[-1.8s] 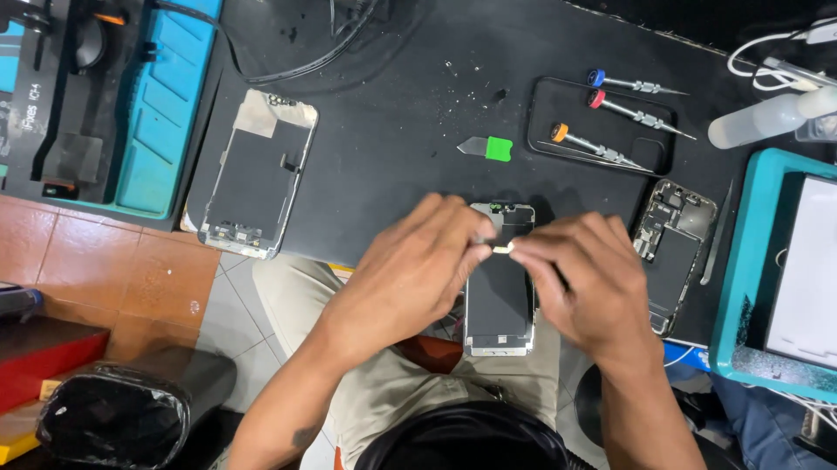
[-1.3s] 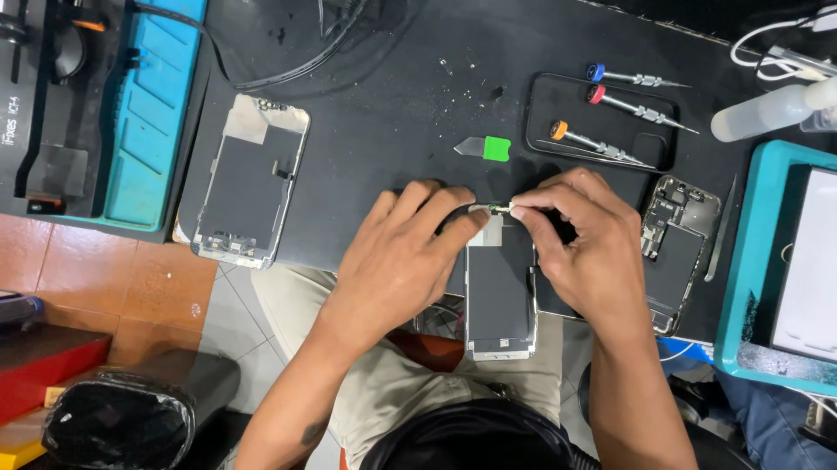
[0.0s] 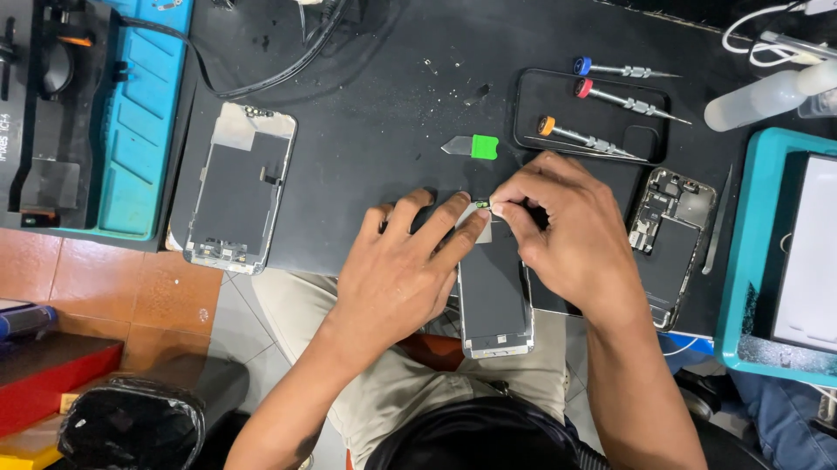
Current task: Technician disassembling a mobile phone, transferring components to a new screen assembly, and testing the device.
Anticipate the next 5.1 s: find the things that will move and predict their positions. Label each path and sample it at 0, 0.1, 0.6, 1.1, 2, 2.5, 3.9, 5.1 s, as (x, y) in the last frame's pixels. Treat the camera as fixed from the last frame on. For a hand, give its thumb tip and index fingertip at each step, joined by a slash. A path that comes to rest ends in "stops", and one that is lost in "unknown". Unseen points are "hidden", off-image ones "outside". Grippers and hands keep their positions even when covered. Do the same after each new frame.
blue-capped screwdriver: (625, 70) (625, 70) (625, 70) (625, 70) (625, 70) (625, 70) (617, 69) (467, 77)
right hand: (507, 205)/(496, 208) (507, 206)/(495, 211) (537, 218)/(501, 205) (541, 223)/(496, 206) (537, 224)/(498, 206) (540, 223)/(500, 205) (656, 74)/(626, 56) (450, 94)/(458, 78)

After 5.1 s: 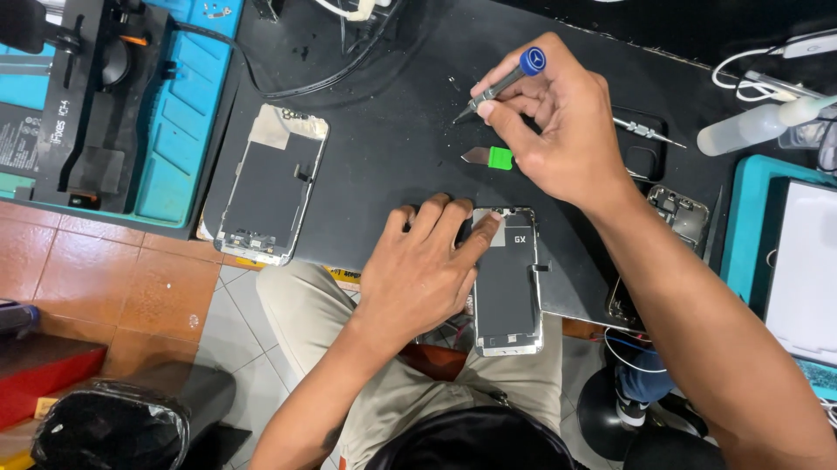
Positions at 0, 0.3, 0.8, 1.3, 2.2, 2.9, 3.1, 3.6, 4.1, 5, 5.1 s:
blue-capped screwdriver: (498, 87) (493, 81) (512, 56) (448, 100) (480, 98) (584, 206) (586, 202) (577, 203) (576, 207) (582, 207) (570, 202)
left hand: (465, 257)/(491, 217) (464, 261)/(489, 217) (466, 264)/(489, 220) (467, 262)/(489, 217) (468, 262)/(490, 217) (499, 231)/(491, 223) (504, 234)/(496, 223) (500, 228)/(492, 223) (495, 225)/(493, 222) stops
right hand: (480, 103)/(490, 88) (475, 96)/(491, 81) (488, 67)/(502, 56) (433, 115)/(436, 103) (460, 112)/(470, 100) (565, 213)/(647, 183) (565, 209)/(657, 188) (546, 209)/(634, 197) (549, 212)/(634, 204) (568, 205)/(641, 214) (554, 208)/(623, 207)

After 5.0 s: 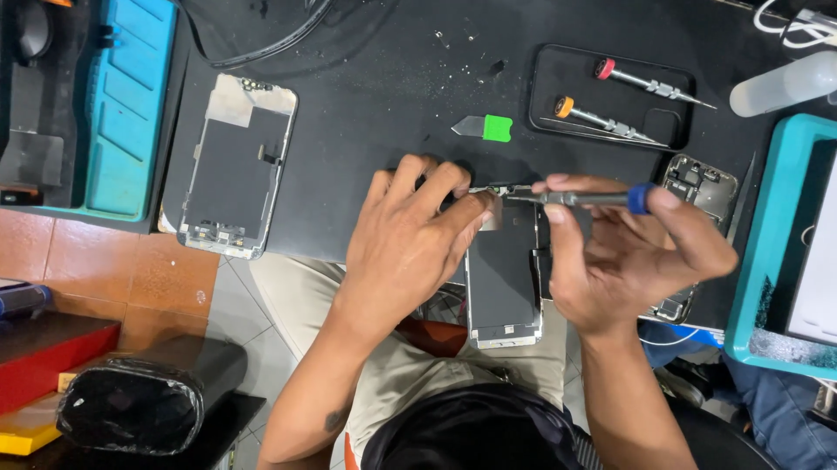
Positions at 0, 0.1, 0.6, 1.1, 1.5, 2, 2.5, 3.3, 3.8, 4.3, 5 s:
blue-capped screwdriver: (578, 198) (565, 191) (557, 189) (566, 198) (565, 213) (571, 207) (545, 211) (545, 211) (530, 191) (535, 190) (539, 195)
left hand: (477, 210)/(477, 210) (479, 212)/(480, 205) (472, 208)/(478, 203) (473, 209)/(474, 210) (494, 216)/(478, 205) stops
right hand: (564, 191)/(651, 209) (548, 194)/(628, 197) (540, 194)/(614, 200) (552, 187)/(637, 205) (540, 206)/(628, 218) (554, 202)/(638, 218) (537, 212)/(599, 238) (537, 211)/(595, 234) (509, 199)/(560, 187) (527, 197)/(585, 181) (521, 198)/(584, 203)

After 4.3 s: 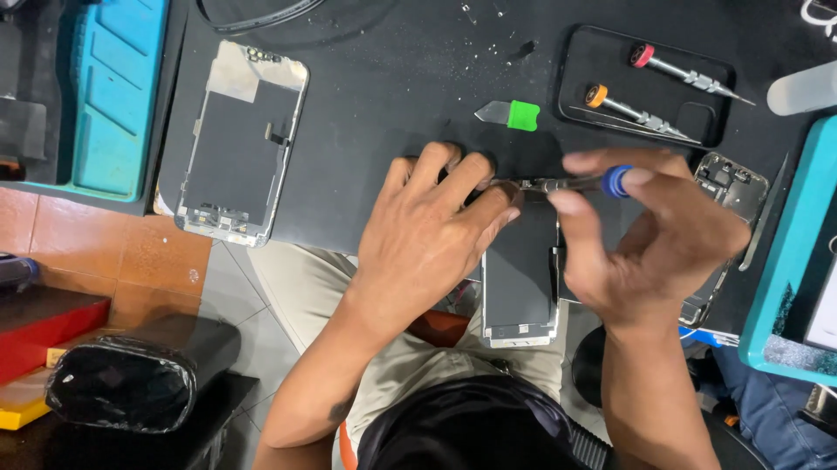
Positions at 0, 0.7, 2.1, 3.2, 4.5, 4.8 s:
blue-capped screwdriver: (573, 184) (576, 189) (513, 92) (621, 206) (608, 222) (603, 224)
right hand: (563, 191)/(630, 178) (555, 192)/(626, 201) (500, 93)/(580, 91) (597, 198)/(713, 229) (586, 228)/(707, 256) (587, 232)/(697, 259)

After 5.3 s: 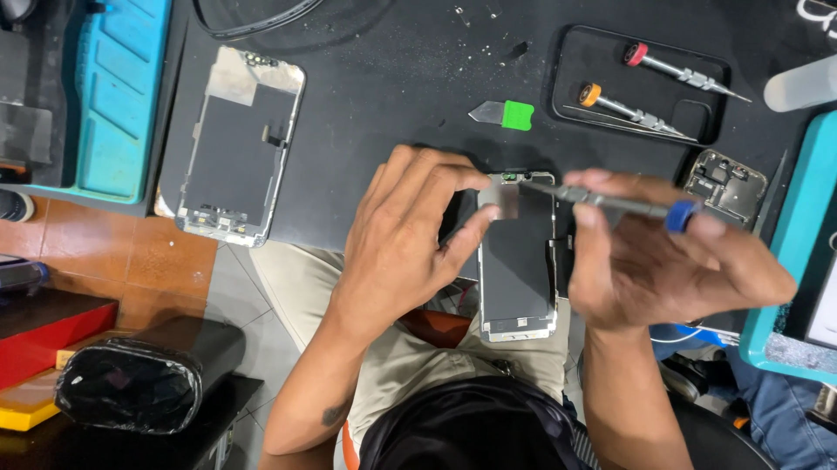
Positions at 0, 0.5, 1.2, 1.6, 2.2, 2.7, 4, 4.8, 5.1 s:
blue-capped screwdriver: (608, 201) (601, 178) (578, 161) (573, 168) (576, 166) (586, 168) (620, 240) (558, 175) (556, 175)
left hand: (498, 211)/(482, 188) (474, 199)/(484, 194) (445, 209)/(476, 200) (458, 242)/(449, 234) (446, 228)/(455, 235) (466, 201)/(462, 208) (456, 213)/(477, 186) (474, 256)/(487, 247) (474, 257)/(487, 246)
right hand: (600, 191)/(703, 246) (587, 184)/(671, 196) (535, 161)/(613, 156) (575, 160)/(639, 157) (538, 157)/(603, 173) (556, 174)/(656, 168) (576, 232)/(736, 218) (540, 175)/(615, 163) (536, 178)/(607, 171)

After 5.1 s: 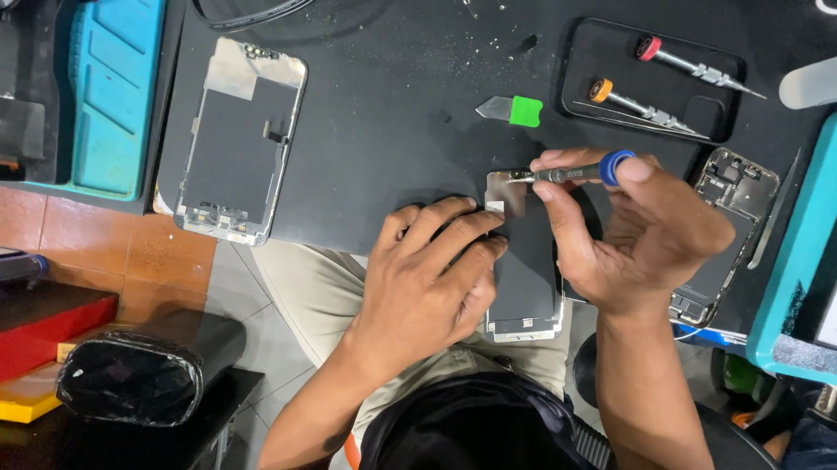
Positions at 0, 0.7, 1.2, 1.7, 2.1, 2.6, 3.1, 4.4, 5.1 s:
phone screen assembly marked GX: (524, 256) (524, 256) (524, 256) (524, 256) (524, 256) (524, 256) (524, 262) (448, 193) (408, 202)
blue-capped screwdriver: (570, 174) (566, 168) (563, 172) (564, 173) (563, 174) (779, 145) (831, 198) stops
opened phone body with exposed internals: (722, 238) (722, 238) (722, 238) (722, 238) (722, 238) (722, 238) (722, 238) (606, 256) (605, 265)
left hand: (482, 256)/(496, 245) (480, 258)/(495, 247) (481, 260)/(495, 249) (480, 261)/(495, 251) (482, 261)/(496, 251) (479, 262)/(498, 255) (491, 272)/(504, 262) (405, 282)/(381, 269) (358, 276)/(341, 264)
right hand: (548, 176)/(625, 171) (532, 174)/(606, 170) (547, 179)/(611, 169) (554, 166)/(601, 191) (539, 179)/(601, 184) (770, 160)/outside (741, 244)/(798, 226) (593, 313)/(650, 248) (633, 311)/(558, 241)

